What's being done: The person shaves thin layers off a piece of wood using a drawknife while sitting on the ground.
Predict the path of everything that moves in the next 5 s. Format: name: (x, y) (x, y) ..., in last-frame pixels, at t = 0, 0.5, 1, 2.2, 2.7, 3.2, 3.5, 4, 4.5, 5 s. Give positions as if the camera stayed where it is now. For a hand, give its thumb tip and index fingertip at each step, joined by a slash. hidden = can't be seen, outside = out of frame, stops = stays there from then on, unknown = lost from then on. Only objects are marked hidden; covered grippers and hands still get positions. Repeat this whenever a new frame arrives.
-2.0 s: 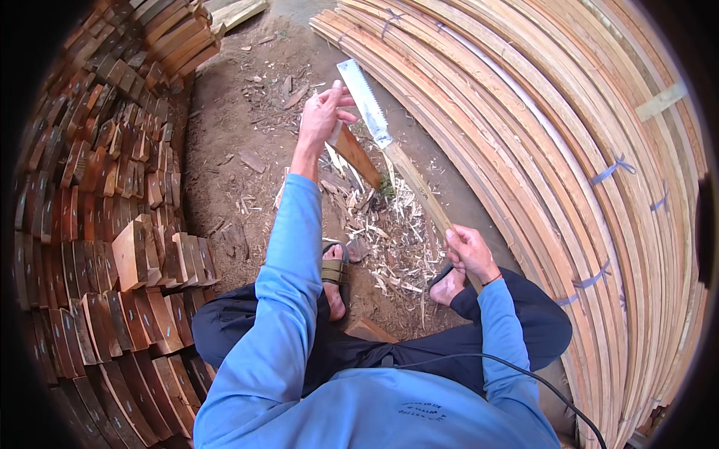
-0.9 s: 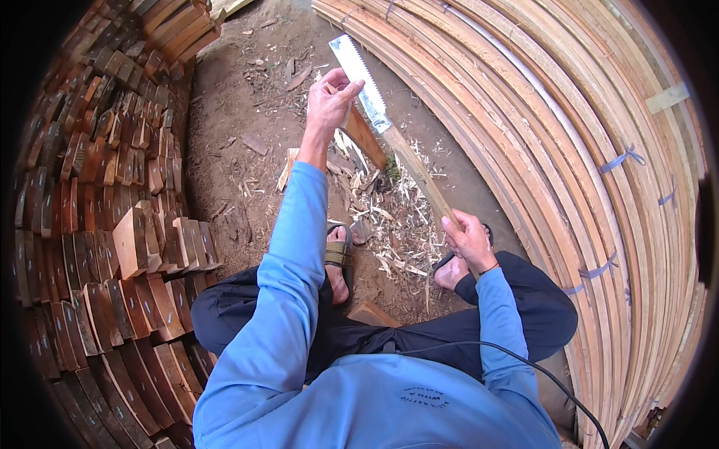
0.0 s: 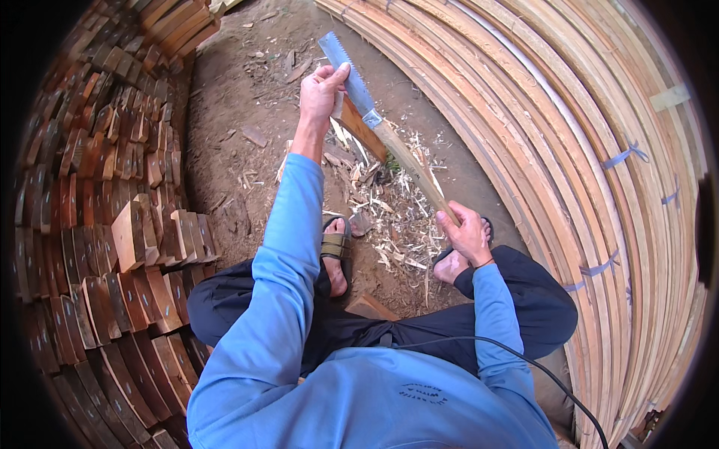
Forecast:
long wooden-handled serrated blade: (391, 137) (391, 139) (409, 201) (410, 214) (398, 214) (389, 194) (387, 198) (396, 210) stops
orange-brown wooden plank: (357, 126) (357, 128) (340, 144) stops
left hand: (346, 65)/(348, 70) (330, 63)/(335, 72) (316, 108)/(320, 112) (306, 97)/(312, 110) (308, 96)/(310, 115) (308, 98)/(309, 115) (309, 102)/(309, 119) (305, 97)/(304, 110) (309, 102)/(308, 112) (303, 105)/(303, 116)
right hand: (438, 212)/(447, 223) (433, 217)/(434, 218) (424, 252)/(422, 230) (423, 253)/(418, 241) (416, 248)/(411, 232) (416, 246)/(411, 226) (416, 254)/(411, 233) stops

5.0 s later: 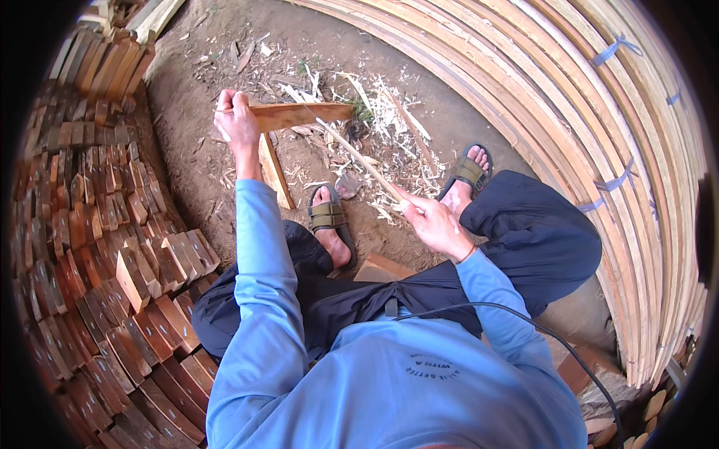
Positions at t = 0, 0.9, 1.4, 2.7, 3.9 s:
long wooden-handled serrated blade: (365, 164) (376, 155) (389, 145) (386, 157) (395, 150)
orange-brown wooden plank: (294, 114) (285, 98) (298, 90) (303, 94) (292, 101)
left hand: (238, 95)/(242, 105) (249, 67)/(252, 73) (262, 48)/(263, 52) (266, 50)/(269, 55) (253, 63)/(256, 70)
right hand: (404, 205)/(394, 182) (420, 197)/(415, 216) (426, 199)/(420, 170) (416, 200)/(410, 176) (403, 196)/(396, 203)

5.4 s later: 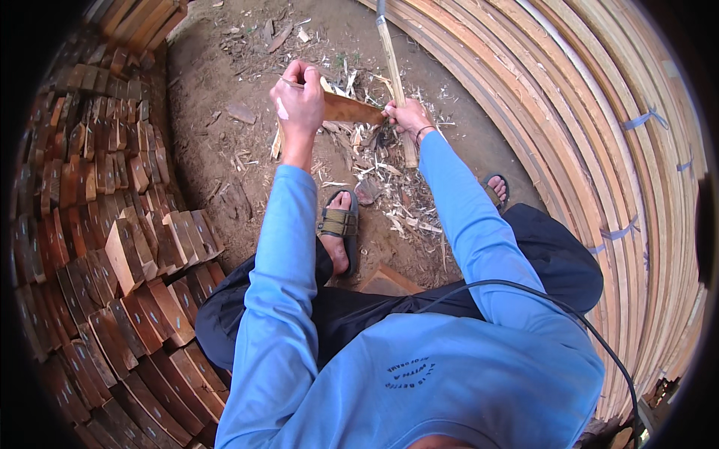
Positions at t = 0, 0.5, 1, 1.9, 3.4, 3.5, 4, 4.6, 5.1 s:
long wooden-handled serrated blade: (392, 65) (380, 56) (377, 57) (365, 57) (390, 64) (395, 69) (372, 55) (389, 114) (400, 169)
orange-brown wooden plank: (342, 108) (344, 108) (350, 107) (338, 107) (362, 109) (362, 108) (343, 109) (327, 109) (338, 96)
left hand: (308, 69)/(311, 78) (315, 67)/(317, 77) (324, 64)/(325, 76) (306, 67)/(311, 75) (345, 63)/(345, 76) (342, 63)/(343, 76) (317, 71)/(322, 81) (281, 72)/(286, 79) (305, 49)/(299, 59)
right hand: (386, 108)/(386, 109) (379, 110)/(381, 106) (368, 100)/(372, 102) (363, 103)/(363, 98) (384, 109)/(383, 109) (386, 111)/(384, 107) (366, 107)/(366, 104) (391, 141)/(390, 140) (435, 228)/(430, 216)

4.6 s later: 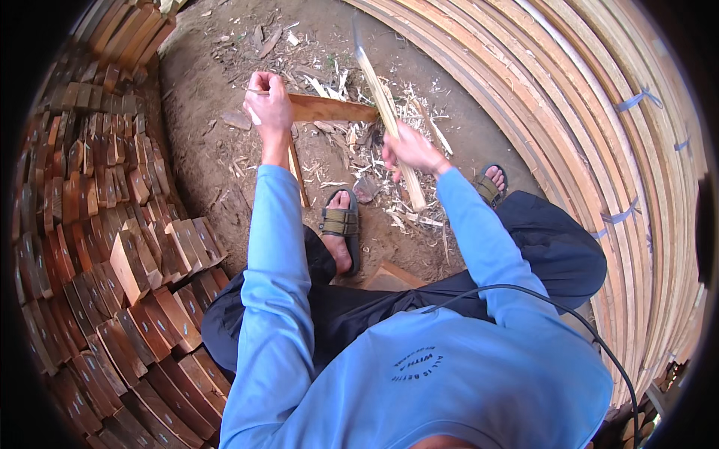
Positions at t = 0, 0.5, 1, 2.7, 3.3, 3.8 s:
long wooden-handled serrated blade: (384, 110) (397, 164) (426, 140) (419, 162) (424, 178) (421, 165)
orange-brown wooden plank: (321, 109) (332, 95) (339, 96) (348, 97) (355, 95) (349, 96)
left hand: (274, 75)/(279, 81) (296, 51)/(291, 61) (305, 54)/(304, 65) (321, 52)/(311, 66) (327, 51)/(323, 62) (321, 54)/(318, 62)
right hand: (387, 137)/(386, 136) (434, 222)/(429, 209) (449, 213)/(454, 215) (442, 223)/(448, 222) (440, 220)/(448, 221) (447, 221)/(453, 220)

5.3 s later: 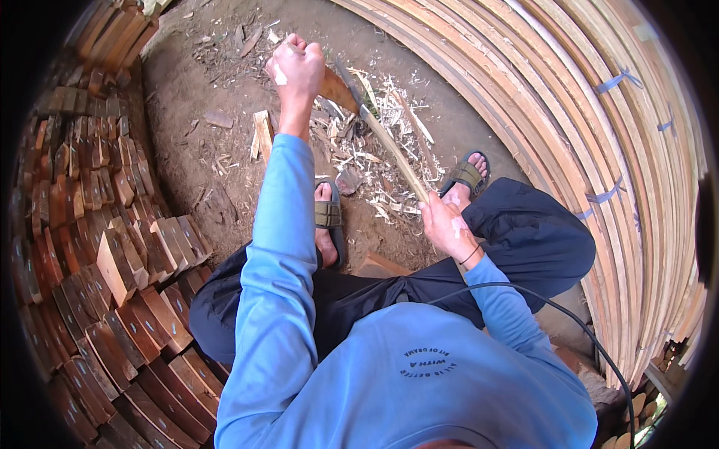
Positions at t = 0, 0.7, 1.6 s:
long wooden-handled serrated blade: (397, 154) (393, 148) (420, 129)
right hand: (423, 205)/(430, 204) (418, 198)/(426, 198) (424, 179)/(426, 179)

